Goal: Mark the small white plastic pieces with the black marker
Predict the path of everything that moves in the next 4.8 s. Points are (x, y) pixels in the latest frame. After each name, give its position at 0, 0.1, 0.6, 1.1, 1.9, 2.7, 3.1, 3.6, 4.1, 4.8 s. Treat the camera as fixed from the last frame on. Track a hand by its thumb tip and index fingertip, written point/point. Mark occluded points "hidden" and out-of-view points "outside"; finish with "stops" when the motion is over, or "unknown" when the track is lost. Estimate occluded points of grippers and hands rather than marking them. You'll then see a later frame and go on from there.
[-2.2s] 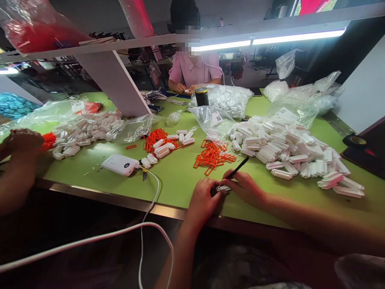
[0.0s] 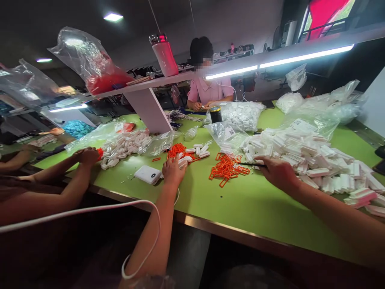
black marker: (250, 165) (249, 171) (245, 180) (251, 181) (258, 175) (255, 178) (252, 180) (254, 177) stops
small white plastic piece: (182, 163) (183, 163) (205, 176) (208, 187) (236, 200) stops
small white plastic piece: hidden (178, 156) (199, 173) stops
small black tool: (207, 189) (205, 188) (197, 182) (203, 192) (227, 206) stops
left hand: (184, 164)/(178, 155) (184, 165)/(181, 157) (200, 182)/(200, 170) (208, 189)/(208, 186) (235, 201)/(237, 198) (237, 204)/(238, 198) stops
right hand: (260, 164)/(256, 159) (257, 167)/(252, 164) (253, 175)/(248, 175) (244, 184)/(245, 192) (242, 182)/(244, 190) (239, 188)/(243, 193) (238, 191)/(242, 196) (238, 187)/(244, 194) (238, 190)/(242, 196) (238, 189)/(243, 193)

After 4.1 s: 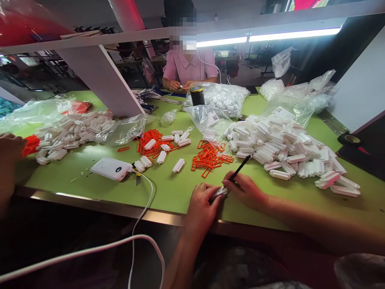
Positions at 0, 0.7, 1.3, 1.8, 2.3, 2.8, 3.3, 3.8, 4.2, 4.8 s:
black marker: (239, 169) (240, 169) (232, 192) (239, 166) (234, 182) (235, 166) (235, 166) (236, 169) (231, 172) (236, 169)
right hand: (222, 181)/(226, 187) (222, 181)/(227, 183) (220, 190)/(226, 196) (223, 180)/(228, 183) (220, 189)/(225, 192) (220, 180)/(226, 181) (220, 181)/(226, 183) (220, 183)/(225, 186) (218, 186)/(225, 190) (219, 182)/(225, 185)

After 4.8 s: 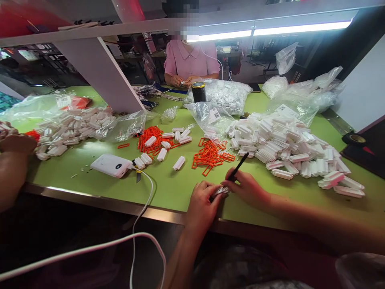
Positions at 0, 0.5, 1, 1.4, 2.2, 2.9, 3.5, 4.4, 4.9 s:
black marker: (238, 167) (237, 165) (237, 167) (233, 169) (232, 176) (237, 167) (229, 187) (237, 167) (238, 164)
right hand: (221, 180)/(227, 183) (221, 179)/(226, 181) (220, 181)/(226, 184) (219, 183)/(223, 186) (218, 187)/(222, 189) (220, 181)/(226, 184) (218, 189)/(223, 193) (221, 179)/(225, 182) (221, 177)/(226, 181)

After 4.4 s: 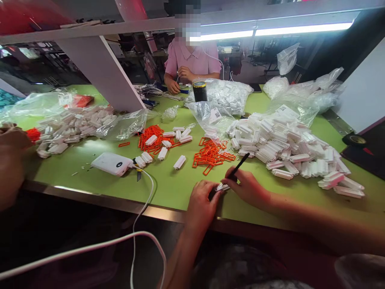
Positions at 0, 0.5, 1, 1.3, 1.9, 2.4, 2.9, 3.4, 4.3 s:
black marker: (238, 167) (239, 164) (238, 166) (232, 181) (236, 175) (248, 160) (243, 164) (240, 166) (236, 170)
right hand: (222, 178)/(225, 181) (222, 177)/(226, 180) (221, 179)/(226, 182) (221, 185)/(223, 188) (224, 184)/(224, 186) (233, 169)/(232, 173) (228, 173)/(229, 176) (225, 175)/(228, 178) (222, 179)/(225, 183)

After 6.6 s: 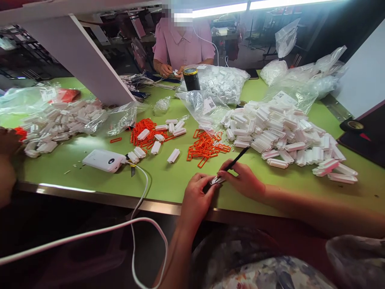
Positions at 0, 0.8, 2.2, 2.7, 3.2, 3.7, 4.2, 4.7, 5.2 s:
black marker: (236, 160) (235, 160) (230, 163) (229, 158) (230, 156) (229, 161) (231, 158) (231, 158) (226, 167)

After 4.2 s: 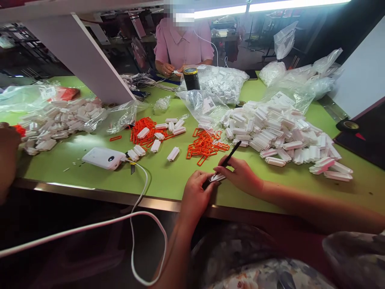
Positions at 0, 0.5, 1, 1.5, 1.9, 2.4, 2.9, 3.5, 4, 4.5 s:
black marker: (230, 156) (230, 156) (225, 165) (230, 155) (227, 161) (229, 156) (225, 164) (230, 151) (228, 154) (230, 156)

